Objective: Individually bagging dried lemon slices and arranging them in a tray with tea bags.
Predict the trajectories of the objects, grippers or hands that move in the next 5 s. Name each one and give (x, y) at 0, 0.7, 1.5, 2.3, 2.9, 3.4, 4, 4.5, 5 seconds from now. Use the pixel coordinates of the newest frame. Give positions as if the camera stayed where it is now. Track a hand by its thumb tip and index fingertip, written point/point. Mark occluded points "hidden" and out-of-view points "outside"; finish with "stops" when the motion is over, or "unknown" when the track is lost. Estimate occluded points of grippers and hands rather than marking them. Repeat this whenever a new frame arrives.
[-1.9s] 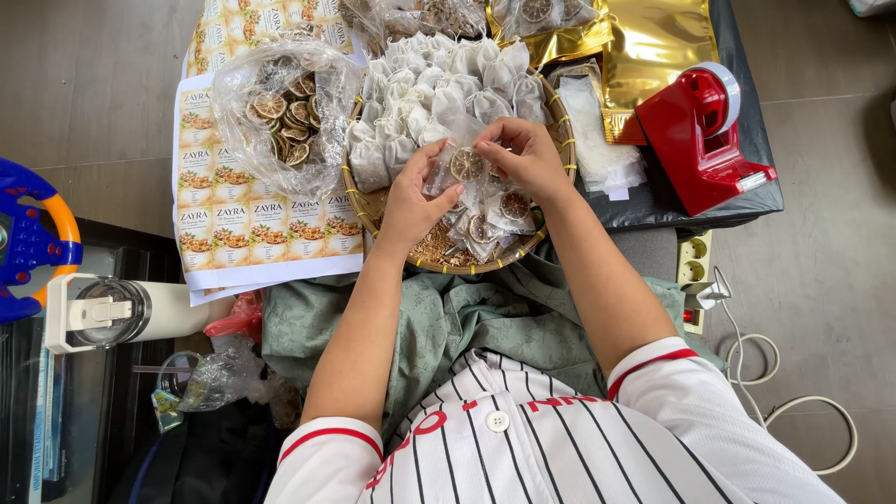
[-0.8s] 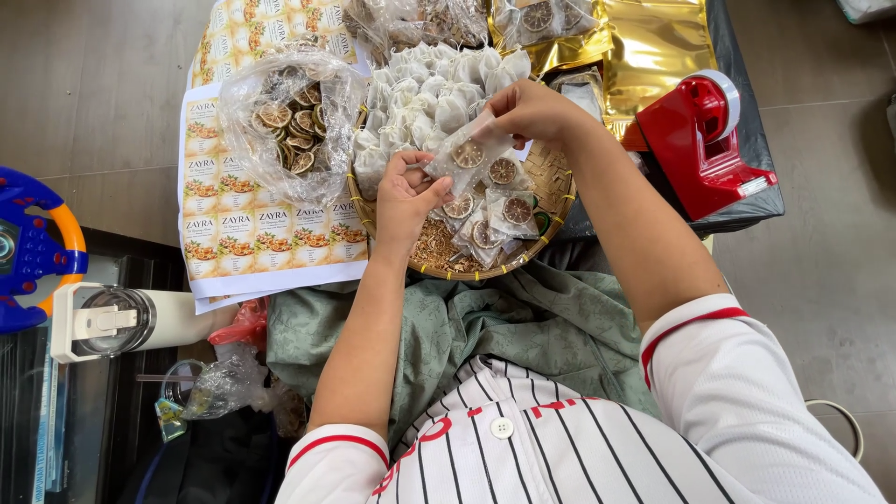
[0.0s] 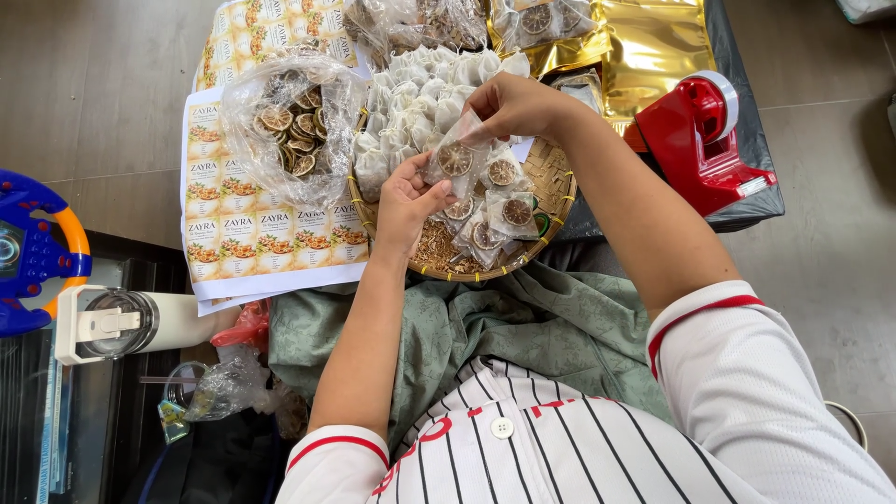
clear sachet packed with tea bag and lemon slice: (456, 158) (456, 162) (452, 158) (445, 161) (443, 158) (439, 161) (439, 165) (443, 168) (439, 175)
left hand: (450, 185)/(437, 153) (438, 177)/(438, 159) (444, 180)/(430, 152) (443, 180)/(428, 153) (432, 179)/(427, 150) (430, 174)/(429, 150) (429, 175)/(428, 154) (428, 178)/(430, 154) (441, 183)/(422, 167)
right hand: (462, 144)/(473, 143) (459, 147)/(454, 142) (456, 146)/(453, 142) (453, 149)/(453, 142) (462, 145)/(456, 145) (453, 149)/(450, 143) (448, 149)/(442, 143) (455, 155)/(451, 148) (439, 129)/(433, 154)

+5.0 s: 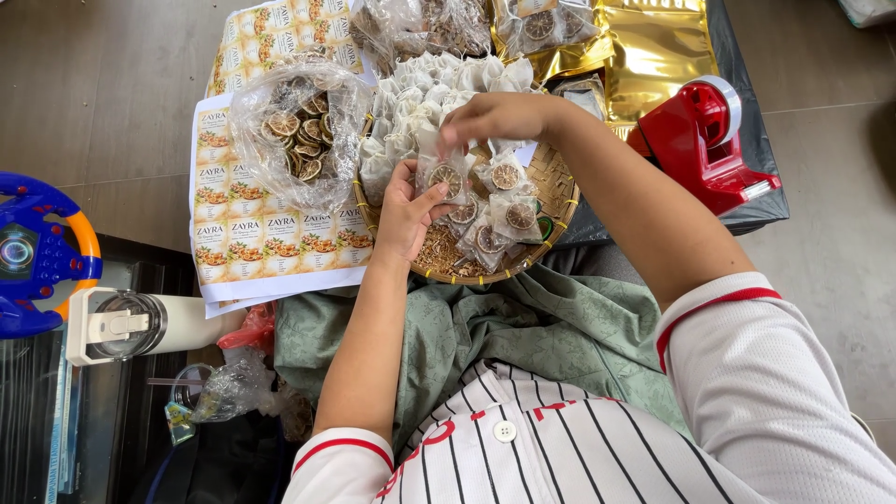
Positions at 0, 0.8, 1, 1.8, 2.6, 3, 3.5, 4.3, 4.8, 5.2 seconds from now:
clear sachet packed with tea bag and lemon slice: (444, 178) (445, 185) (446, 187) (439, 166) (437, 162) (454, 181) (458, 186) (464, 195) (471, 195) (467, 186)
left hand: (446, 186)/(427, 170) (464, 196)/(454, 167) (462, 196)/(452, 169) (445, 179)/(438, 158) (437, 168)/(443, 162) (451, 180)/(457, 186) (440, 176)/(449, 156) (440, 192)/(457, 201) (465, 199)/(457, 193) (459, 193)/(455, 187)
right hand: (444, 133)/(438, 157) (457, 191)/(448, 179) (454, 189)/(445, 175) (452, 182)/(456, 169) (470, 186)/(452, 177) (468, 174)/(470, 163) (473, 175)/(477, 160) (490, 177)/(484, 182) (471, 201)/(477, 179) (484, 182)/(491, 162)

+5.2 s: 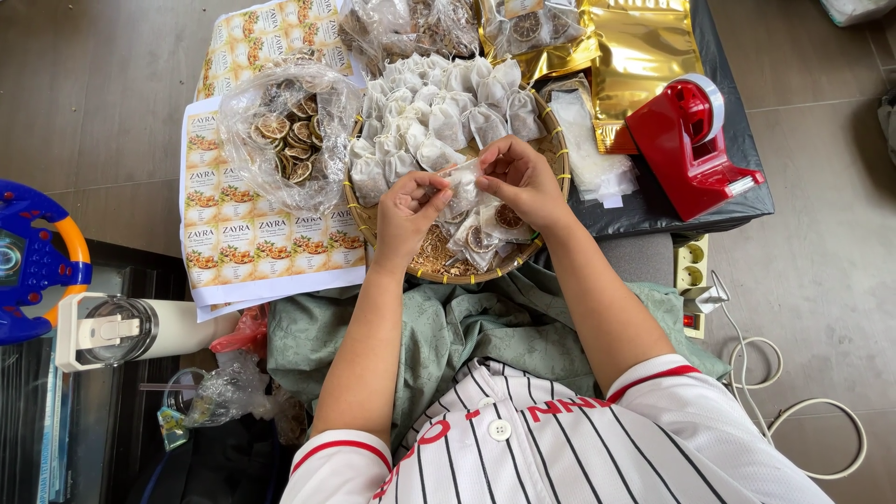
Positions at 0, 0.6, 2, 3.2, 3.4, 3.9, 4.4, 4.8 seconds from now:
clear sachet packed with tea bag and lemon slice: (459, 185) (457, 177) (443, 172) (466, 177) (467, 182) (468, 178) (464, 175) (461, 174)
left hand: (451, 192)/(447, 186) (449, 187)/(438, 174) (454, 195)/(439, 160) (450, 196)/(459, 178) (452, 196)/(464, 177) (454, 192)/(466, 179) (510, 184)/(522, 174) (587, 143)/(576, 154)
right hand: (476, 181)/(482, 161) (467, 180)/(476, 164) (461, 197)/(450, 188) (501, 157)/(475, 158) (487, 182)/(478, 181) (602, 143)/(589, 130) (603, 170)/(602, 160) (603, 172)/(596, 165)

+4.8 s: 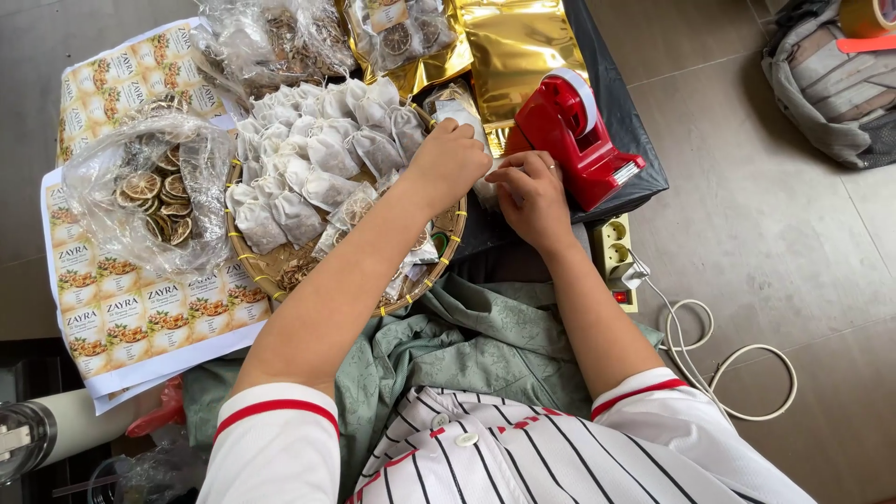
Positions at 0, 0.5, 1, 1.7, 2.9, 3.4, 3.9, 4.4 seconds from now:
small clear plastic sachet: hidden (483, 176) (480, 170) (359, 259) (364, 270) (364, 268) (363, 270) (343, 254)
left hand: (481, 156)/(472, 169) (478, 156)/(473, 154) (475, 141)/(473, 139) (310, 240)/(312, 239) (340, 251)/(319, 241) (333, 249)/(326, 247) (331, 251)/(336, 243) (350, 265)/(334, 227)
right hand: (501, 184)/(490, 179) (504, 185)/(488, 163) (500, 190)/(482, 172) (500, 187)/(476, 174) (383, 244)/(368, 245) (388, 241)/(370, 242) (367, 260)/(362, 247) (336, 252)/(342, 243)

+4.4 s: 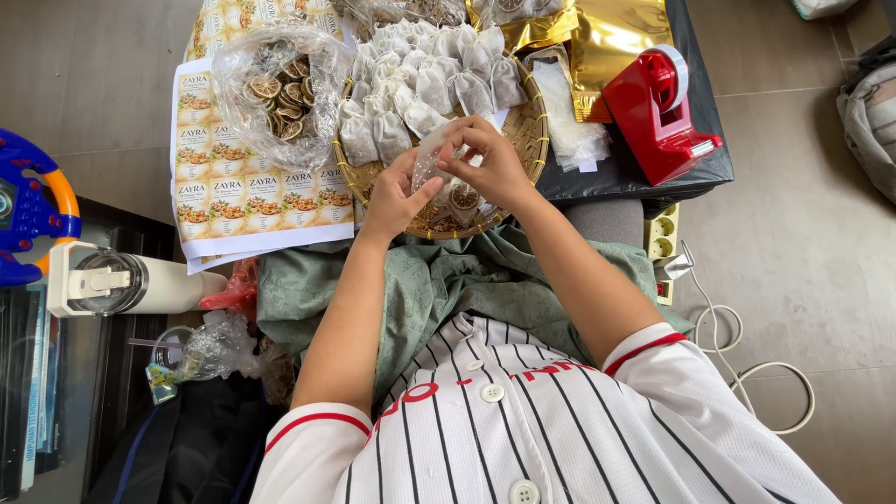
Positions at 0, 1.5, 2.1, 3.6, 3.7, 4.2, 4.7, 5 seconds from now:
small clear plastic sachet: (438, 168) (435, 175) (436, 183) (422, 165) stops
white tea bag: (507, 83) (507, 83) (507, 83) (505, 83) (504, 85) (486, 93) (437, 144) (424, 161)
left hand: (441, 181)/(434, 144) (454, 196)/(430, 141) (461, 205)/(427, 167) (438, 179)/(416, 148) stops
right hand: (435, 163)/(442, 156) (459, 170)/(441, 165) (459, 173)/(448, 175) (520, 87)/(496, 30) (525, 82)/(494, 32) (472, 112)/(492, 74) (448, 130)/(458, 116) (438, 148)/(441, 138)

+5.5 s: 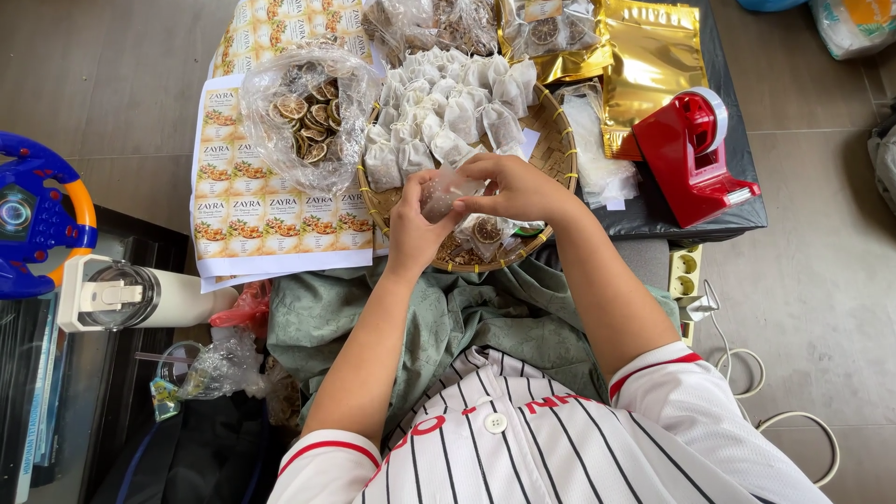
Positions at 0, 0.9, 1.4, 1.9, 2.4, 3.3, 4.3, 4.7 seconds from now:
small clear plastic sachet: (445, 195) (467, 177) (474, 175) (473, 177) (473, 177) (471, 180) (468, 190) (465, 195)
white tea bag: (442, 199) (461, 182) (469, 179) (468, 183) (468, 183) (467, 187) (465, 197) (464, 202)
dried lemon slice: hidden hidden hidden hidden hidden (422, 152) (469, 161) (474, 178)
left hand: (469, 205)/(437, 175) (447, 197)/(427, 171) (305, 142)/(317, 128) (319, 126)/(343, 92) (320, 128)/(322, 121) (411, 154)/(413, 149) (453, 165)/(466, 162) (469, 178)/(472, 178)
right hand: (457, 206)/(451, 187) (480, 182)/(487, 137) (487, 180)/(503, 133) (483, 187)/(495, 143) (483, 187)/(492, 143) (482, 198)/(492, 139) (478, 203)/(485, 139) (473, 196)/(472, 156)

